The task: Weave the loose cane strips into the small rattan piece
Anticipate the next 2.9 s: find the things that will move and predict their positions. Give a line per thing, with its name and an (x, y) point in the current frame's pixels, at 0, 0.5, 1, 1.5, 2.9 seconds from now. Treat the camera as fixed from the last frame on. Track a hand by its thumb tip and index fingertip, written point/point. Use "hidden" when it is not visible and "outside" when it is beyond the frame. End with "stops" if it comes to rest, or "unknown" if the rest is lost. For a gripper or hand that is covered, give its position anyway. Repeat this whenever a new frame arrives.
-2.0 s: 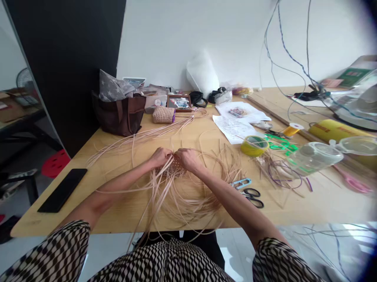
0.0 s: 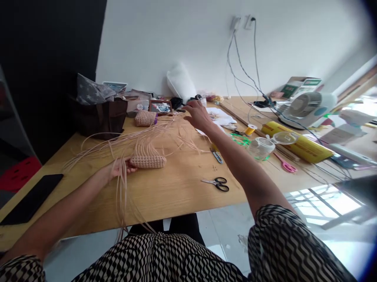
unfinished woven rattan piece with long loose cane ends: hidden (147, 166) (159, 168) (167, 169) (167, 184)
right hand: (184, 116)/(182, 110) (161, 163)/(161, 157) (168, 168)/(168, 159) (178, 175)/(179, 166) (188, 179)/(186, 176)

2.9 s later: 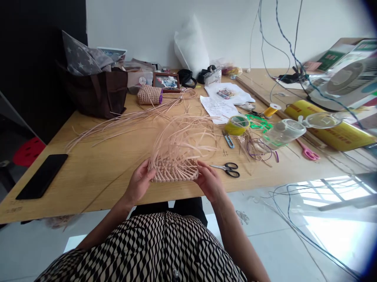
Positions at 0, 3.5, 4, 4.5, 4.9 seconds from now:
unfinished woven rattan piece with long loose cane ends: (174, 169) hidden hidden (166, 165) (164, 167)

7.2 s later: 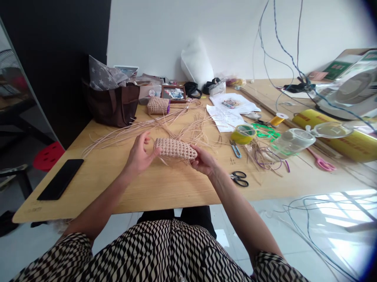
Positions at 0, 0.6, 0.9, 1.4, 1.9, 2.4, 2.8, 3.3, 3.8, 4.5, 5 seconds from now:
unfinished woven rattan piece with long loose cane ends: (175, 149) (177, 142) (168, 136) (169, 137) (173, 138) (171, 139) (171, 138) (171, 137) (171, 137) (170, 142) (169, 138)
left hand: (162, 148)/(152, 133) (171, 147)/(171, 135) (164, 137)/(164, 129) (165, 146)/(163, 134) (168, 152)/(166, 137) (166, 150)/(168, 140) (165, 150)/(168, 141) (167, 149)/(169, 141) (166, 149)/(168, 143) (166, 151)/(167, 143) (166, 147)/(166, 141)
right hand: (190, 147)/(189, 149) (197, 138)/(196, 141) (181, 146)/(176, 143) (173, 144)/(171, 142) (170, 144)/(168, 149) (170, 146)/(168, 148) (168, 144)/(166, 144) (168, 144)/(165, 145) (167, 145)/(165, 150) (168, 146)/(166, 145) (170, 140)/(168, 146)

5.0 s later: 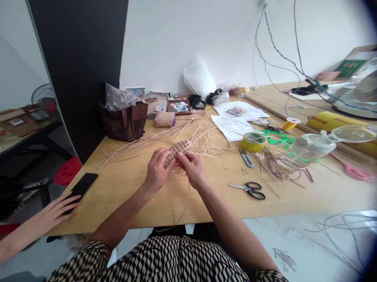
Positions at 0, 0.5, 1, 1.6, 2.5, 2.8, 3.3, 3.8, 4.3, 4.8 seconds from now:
left hand: (174, 160)/(173, 154) (174, 161)/(176, 157) (173, 160)/(176, 154) (176, 160)/(180, 154) (165, 151)/(176, 141) (172, 146)/(178, 143) (175, 144)/(181, 141) (173, 142)/(179, 139) (170, 142)/(178, 138) (170, 144)/(179, 136)
right hand: (177, 153)/(175, 159) (177, 151)/(180, 161) (178, 152)/(178, 160) (177, 155)/(175, 160) (182, 143)/(182, 146) (179, 145)/(178, 146) (183, 143)/(180, 144) (180, 141)/(179, 143) stops

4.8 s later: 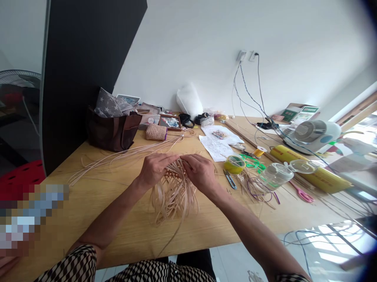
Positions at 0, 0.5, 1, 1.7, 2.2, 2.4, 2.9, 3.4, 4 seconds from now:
left hand: (171, 163)/(181, 156) (174, 166)/(181, 160) (174, 168)/(183, 162) (175, 164)/(180, 162) (173, 167)/(180, 162) (173, 166)/(181, 163) (173, 167)/(182, 162) (177, 168)/(184, 164) (176, 168)/(183, 161)
right hand: (183, 161)/(179, 160) (185, 166)/(180, 162) (185, 167)/(179, 164) (181, 165)/(177, 164) (184, 165)/(178, 162) (182, 166)/(177, 164) (183, 164)/(177, 162) (183, 166)/(179, 164) (185, 169)/(178, 164)

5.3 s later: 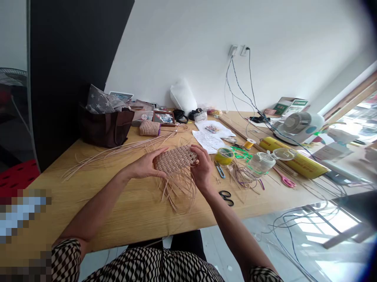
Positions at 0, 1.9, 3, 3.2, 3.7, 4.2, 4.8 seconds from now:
left hand: (165, 177)/(169, 148) (170, 173)/(163, 150) (168, 173)/(162, 153) (169, 170)/(170, 158) (171, 167)/(174, 164) (172, 167)/(174, 166) (167, 166)/(164, 155)
right hand: (192, 158)/(189, 148) (181, 167)/(183, 172) (178, 165)/(177, 170) (178, 164)/(175, 169) (174, 166)/(169, 167) (175, 164)/(173, 173) (175, 168)/(175, 176)

